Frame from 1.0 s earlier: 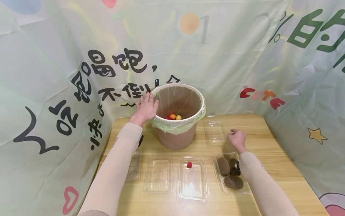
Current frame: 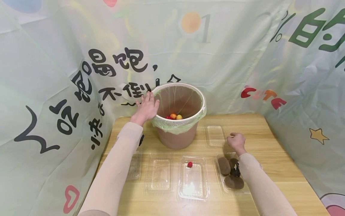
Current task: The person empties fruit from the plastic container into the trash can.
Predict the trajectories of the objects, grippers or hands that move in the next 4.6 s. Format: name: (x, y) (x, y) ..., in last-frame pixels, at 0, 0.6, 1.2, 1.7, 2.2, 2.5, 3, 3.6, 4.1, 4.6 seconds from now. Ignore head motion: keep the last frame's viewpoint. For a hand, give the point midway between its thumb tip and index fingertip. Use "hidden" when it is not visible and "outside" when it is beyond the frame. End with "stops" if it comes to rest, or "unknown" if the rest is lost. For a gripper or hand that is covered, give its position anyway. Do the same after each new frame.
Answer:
clear plastic fruit container: (232, 173) (232, 173) (232, 173) (232, 173) (232, 173) (232, 173) (232, 173) (232, 174) (235, 168) (238, 150)
brown kiwi: (224, 166) (224, 166) (224, 166) (224, 166) (224, 166) (224, 166) (224, 166) (224, 167) (228, 159) (231, 141)
brown kiwi: (233, 165) (233, 165) (233, 165) (233, 165) (233, 165) (233, 165) (233, 165) (234, 167) (239, 161) (243, 145)
brown kiwi: (234, 182) (234, 182) (234, 182) (234, 182) (234, 182) (234, 182) (234, 182) (234, 182) (236, 176) (238, 158)
right hand: (234, 136) (238, 131) (232, 136) (223, 144) (228, 148) (236, 150) (245, 156) (244, 159) (249, 155) (253, 137)

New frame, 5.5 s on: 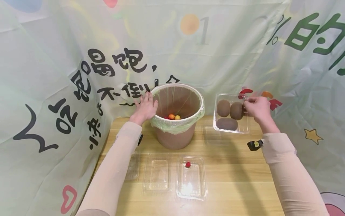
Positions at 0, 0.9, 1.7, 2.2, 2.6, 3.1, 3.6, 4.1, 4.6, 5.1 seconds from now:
clear plastic fruit container: (231, 114) (216, 97) (210, 89) (196, 85) (190, 86) (187, 86) (185, 86) (186, 84) (187, 84) (196, 79)
brown kiwi: (223, 108) (207, 94) (203, 85) (191, 82) (184, 84) (181, 84) (181, 87) hidden hidden hidden
brown kiwi: (237, 111) (221, 95) (217, 85) (203, 81) (195, 83) (191, 82) (190, 85) hidden hidden hidden
brown kiwi: (227, 124) (213, 109) (208, 99) (195, 96) (190, 97) (189, 96) (188, 98) hidden hidden hidden
right hand: (246, 102) (229, 83) (224, 72) (212, 68) (202, 68) (196, 67) (192, 68) (194, 66) (195, 66) (209, 62)

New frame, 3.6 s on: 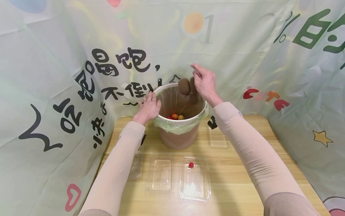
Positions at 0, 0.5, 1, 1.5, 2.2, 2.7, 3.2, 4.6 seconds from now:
clear plastic fruit container: (189, 86) (189, 84) (190, 84) (199, 79) (227, 91) (235, 110) (237, 133) (233, 166)
right hand: (195, 67) (198, 65) (198, 65) (213, 61) (244, 74) (250, 100) (251, 121) (246, 152)

